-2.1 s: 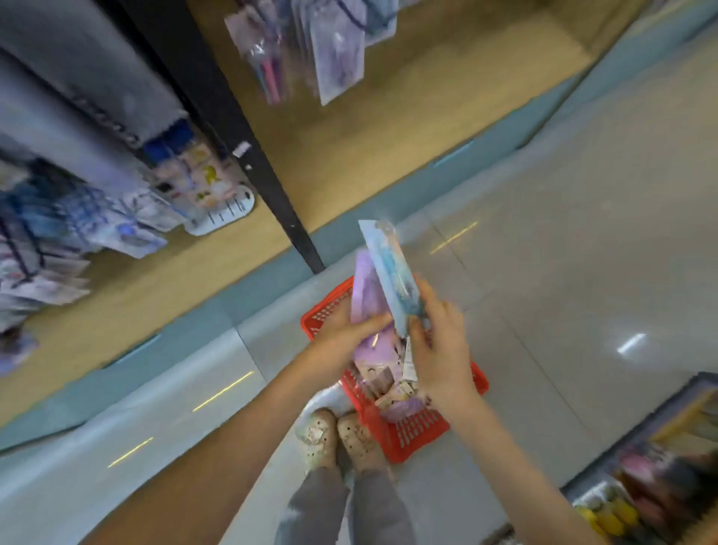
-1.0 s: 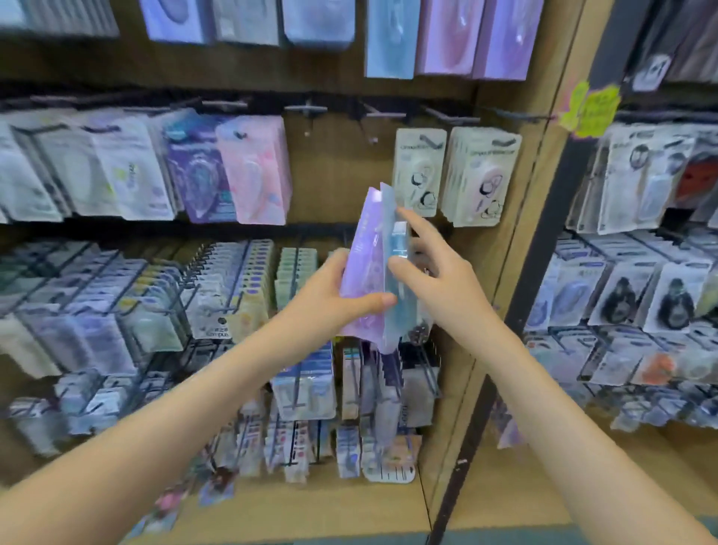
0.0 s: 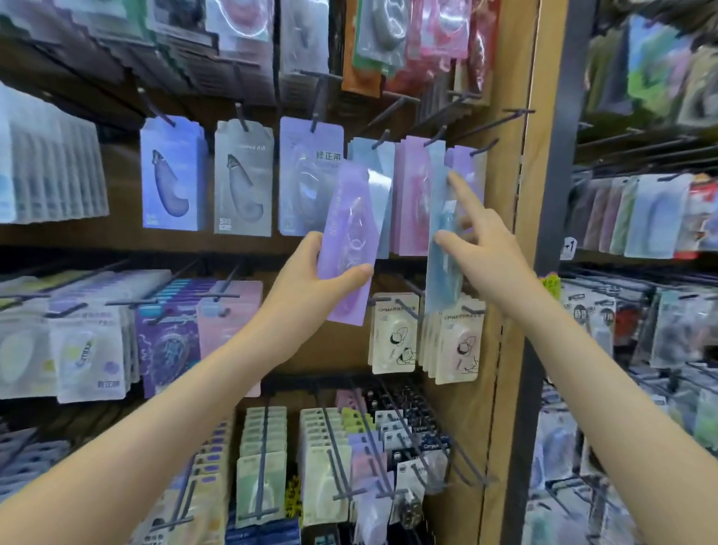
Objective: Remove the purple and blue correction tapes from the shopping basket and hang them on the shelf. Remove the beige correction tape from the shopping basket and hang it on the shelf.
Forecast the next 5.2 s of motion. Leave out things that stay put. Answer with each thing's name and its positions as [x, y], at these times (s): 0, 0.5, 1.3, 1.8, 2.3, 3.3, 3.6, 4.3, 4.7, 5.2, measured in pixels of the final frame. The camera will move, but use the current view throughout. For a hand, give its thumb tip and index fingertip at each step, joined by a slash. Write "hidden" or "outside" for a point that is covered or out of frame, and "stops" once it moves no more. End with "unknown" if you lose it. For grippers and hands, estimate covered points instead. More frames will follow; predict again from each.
slim purple correction tape pack: [352, 239] [332, 193] [293, 193] [326, 206] [465, 189] [466, 206] [473, 224] stops
slim blue correction tape pack: [442, 228] [414, 185] [390, 191] [372, 197] [372, 220] stops
left hand: [372, 264]/[352, 255] [353, 207]/[339, 193] [312, 203]/[295, 188] [347, 215]/[330, 204] [451, 225]/[432, 186] [400, 217]/[405, 181] [436, 284]/[440, 256] outside outside outside
right hand: [436, 224]/[449, 163] [401, 173]/[424, 110] [381, 174]/[399, 130] [370, 174]/[387, 155] [457, 186]/[496, 129] [462, 201]/[474, 155] [474, 271]/[481, 226] outside outside outside

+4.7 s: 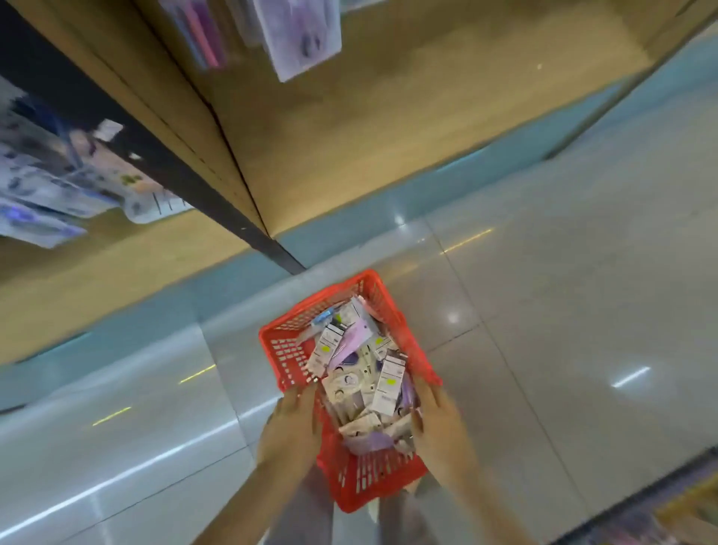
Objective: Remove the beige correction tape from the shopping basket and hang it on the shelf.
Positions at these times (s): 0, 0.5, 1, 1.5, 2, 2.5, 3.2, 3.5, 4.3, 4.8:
beige Campus correction tape pack: [343, 384] [343, 384] [349, 386] [332, 374] [327, 344] hidden hidden hidden hidden hidden
beige Campus correction tape pack: hidden hidden hidden [361, 399] [330, 451] hidden hidden hidden hidden hidden
left hand: [315, 413]/[314, 385] [347, 396]/[348, 370] [342, 401]/[342, 375] [341, 398]/[321, 361] [330, 434]/[311, 318] unknown
right hand: [413, 409]/[414, 367] [368, 376]/[394, 361] [358, 423]/[365, 390] [376, 423]/[373, 401] [355, 409]/[354, 408] unknown

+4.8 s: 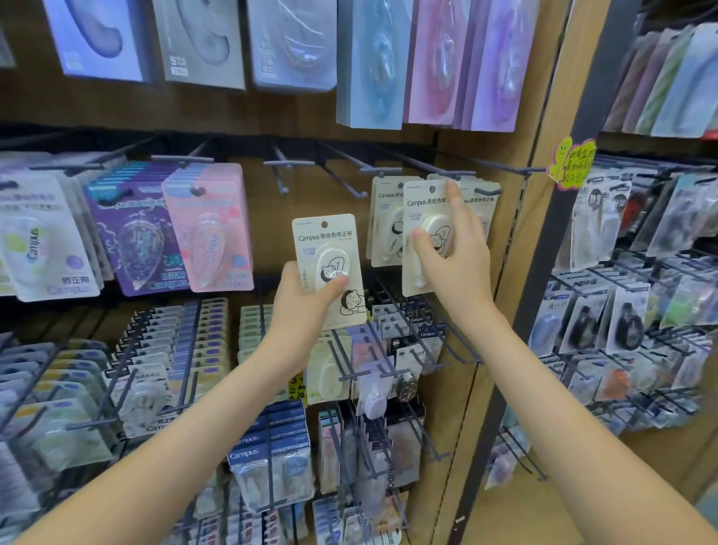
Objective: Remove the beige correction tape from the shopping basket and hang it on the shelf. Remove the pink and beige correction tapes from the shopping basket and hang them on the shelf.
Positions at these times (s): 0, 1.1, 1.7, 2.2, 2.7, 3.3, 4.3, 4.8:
beige Campus correction tape pack: [330, 270] [345, 270] [367, 266] [432, 240] [409, 232] [413, 213] stops
beige Campus correction tape pack: [429, 236] [428, 246] [403, 210] [393, 209] hidden hidden hidden hidden
left hand: [341, 273]/[324, 260] [356, 272]/[341, 260] [381, 266]/[362, 253] [445, 245]/[431, 217] [407, 260]/[374, 219] [474, 425]/[473, 383] outside outside
right hand: [420, 229]/[450, 178] [420, 231]/[453, 186] [393, 232]/[406, 209] [437, 232]/[446, 208] [413, 218]/[417, 199] [467, 402]/[459, 365] outside outside

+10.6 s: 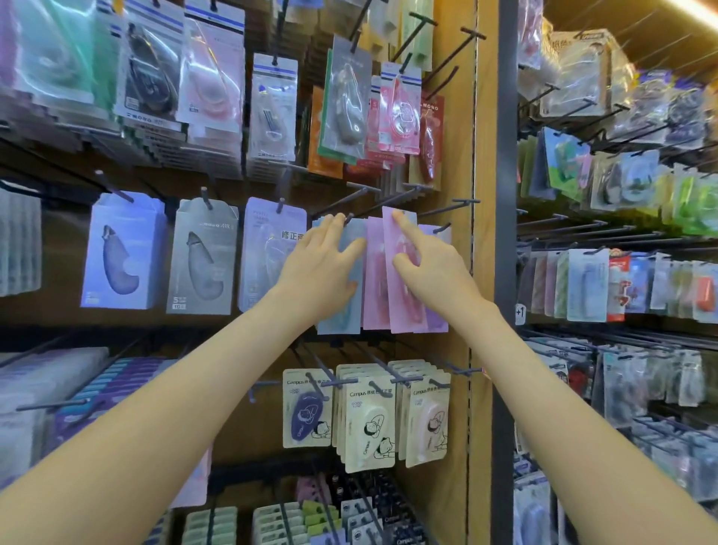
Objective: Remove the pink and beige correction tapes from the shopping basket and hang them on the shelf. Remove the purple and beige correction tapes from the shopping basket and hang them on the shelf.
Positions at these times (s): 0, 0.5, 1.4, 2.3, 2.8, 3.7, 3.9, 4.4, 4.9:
slim pink correction tape pack: [404, 270] [386, 271] stops
left hand: [359, 274]/[363, 231] [376, 303]/[376, 259] outside unknown
right hand: [398, 245]/[398, 201] [383, 299]/[394, 246] outside unknown

